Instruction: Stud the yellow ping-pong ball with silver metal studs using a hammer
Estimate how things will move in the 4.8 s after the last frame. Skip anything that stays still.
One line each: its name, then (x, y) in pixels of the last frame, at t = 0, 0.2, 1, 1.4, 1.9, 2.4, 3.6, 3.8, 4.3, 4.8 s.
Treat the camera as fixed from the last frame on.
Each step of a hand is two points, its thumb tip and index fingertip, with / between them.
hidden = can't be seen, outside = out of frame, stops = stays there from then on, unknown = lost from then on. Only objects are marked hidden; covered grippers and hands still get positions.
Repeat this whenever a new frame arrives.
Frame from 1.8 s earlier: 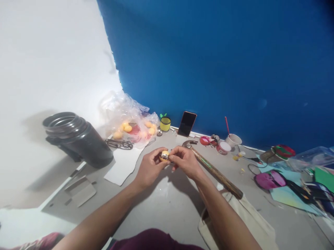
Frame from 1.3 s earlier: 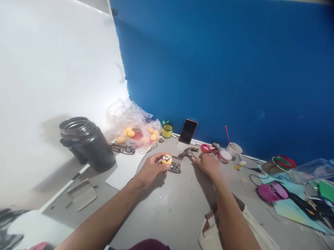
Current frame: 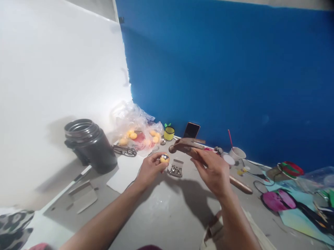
yellow studded ping-pong ball: (164, 160) (164, 161) (167, 160) (168, 162) (168, 162) (167, 161) (165, 167) stops
wooden-handled claw hammer: (210, 165) (208, 168) (215, 178) stops
left hand: (169, 165)/(168, 156) (169, 164)/(168, 155) (170, 165)/(167, 156) (173, 167)/(169, 158) (172, 165)/(169, 157) (170, 165)/(166, 156) (171, 171)/(169, 165) stops
right hand: (193, 159)/(190, 152) (191, 160)/(188, 154) (196, 164)/(194, 162) (177, 170)/(176, 171) (176, 170)/(175, 172) (179, 166)/(177, 170) (171, 169)/(172, 168) (170, 170)/(171, 171) stops

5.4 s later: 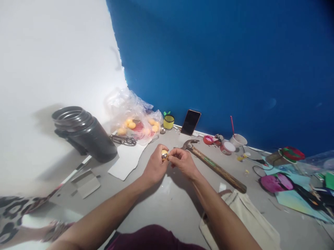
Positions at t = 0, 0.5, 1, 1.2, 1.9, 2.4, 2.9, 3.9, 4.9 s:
yellow studded ping-pong ball: (164, 154) (164, 154) (163, 152) (162, 152) (161, 149) (161, 153) (165, 150) (163, 149) (168, 148)
wooden-handled claw hammer: (213, 165) (213, 165) (213, 166) (217, 162) (203, 148) (204, 153) (219, 165) (215, 167) (215, 167)
left hand: (169, 157)/(167, 155) (169, 156)/(166, 154) (169, 159)/(168, 149) (168, 157)/(168, 149) (168, 155)/(168, 148) (167, 156)/(167, 152) (170, 151)/(171, 145) (161, 142)/(168, 145) (172, 151)/(169, 143)
right hand: (166, 158)/(169, 158) (165, 157)/(168, 158) (197, 157)/(199, 154) (199, 154)/(200, 153) (190, 146)/(187, 143) (187, 147)/(183, 143) (200, 153)/(199, 151) (177, 157)/(175, 159) (180, 147)/(183, 150)

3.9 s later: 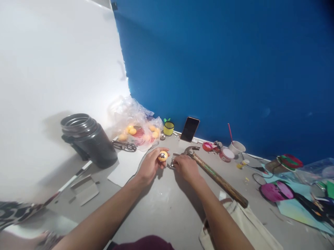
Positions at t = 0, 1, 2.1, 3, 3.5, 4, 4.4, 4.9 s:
yellow studded ping-pong ball: (163, 156) (168, 154) (168, 159) stops
left hand: (162, 148)/(168, 151) (172, 157)/(170, 149) (173, 162)/(171, 155) (174, 163)/(172, 156) (174, 164)/(172, 157) (173, 168)/(173, 158) (172, 166)/(172, 158) (171, 164)/(169, 156)
right hand: (176, 163)/(175, 166) (180, 153)/(182, 156) (175, 159)/(175, 160) (174, 160)/(174, 163) (173, 161)/(174, 163) (173, 164)/(174, 165) (171, 162)/(173, 164) (171, 160)/(173, 162)

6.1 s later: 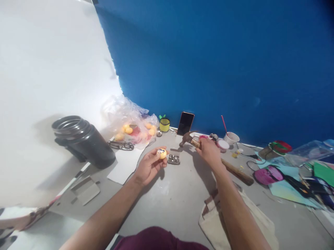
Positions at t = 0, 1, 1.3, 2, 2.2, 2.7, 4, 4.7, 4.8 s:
wooden-handled claw hammer: (215, 157) (196, 154) (197, 155) (215, 166) (210, 165) stops
right hand: (198, 148)/(199, 145) (184, 150)/(181, 146) (184, 150)/(182, 144) (195, 153)/(194, 151) (194, 154)/(194, 153) (176, 158)/(176, 161) (172, 154)/(174, 156) (171, 156)/(170, 156) (170, 156)/(170, 158)

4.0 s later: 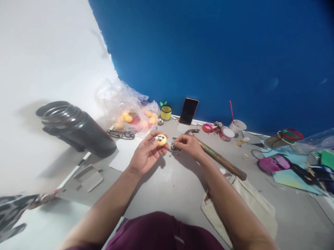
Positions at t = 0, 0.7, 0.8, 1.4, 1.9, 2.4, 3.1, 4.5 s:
yellow studded ping-pong ball: (161, 140) (162, 144) (163, 145) (163, 146) (164, 146) (164, 146) (162, 143) (160, 141)
wooden-handled claw hammer: (214, 154) (214, 154) (214, 154) (214, 154) (214, 154) (214, 154) (213, 154) (205, 143)
left hand: (160, 141)/(162, 133) (167, 146)/(166, 140) (168, 147)/(166, 141) (168, 149)/(169, 142) (168, 150)/(170, 143) (167, 149)/(169, 144) (167, 146)/(167, 135) (166, 147)/(166, 138)
right hand: (174, 143)/(176, 145) (174, 145)/(173, 145) (173, 146)/(172, 147) (169, 147)/(171, 149) (169, 147)/(171, 149) (167, 147)/(168, 148) (196, 146)/(200, 142) (186, 139)/(183, 133)

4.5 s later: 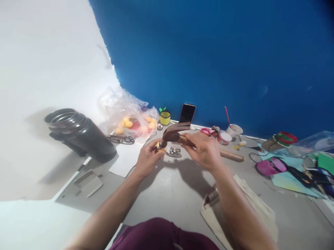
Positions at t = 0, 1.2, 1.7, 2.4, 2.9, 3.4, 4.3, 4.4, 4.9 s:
yellow studded ping-pong ball: (159, 145) hidden hidden (170, 153) (172, 156) (173, 160) stops
wooden-handled claw hammer: (202, 147) (212, 159) stops
left hand: (166, 151)/(165, 142) (167, 162)/(170, 159) (169, 159)/(171, 161) (175, 156)/(176, 147) (178, 161)/(177, 151) (178, 165)/(177, 156) (180, 167)/(180, 159) stops
right hand: (185, 143)/(182, 137) (183, 159)/(181, 160) unknown

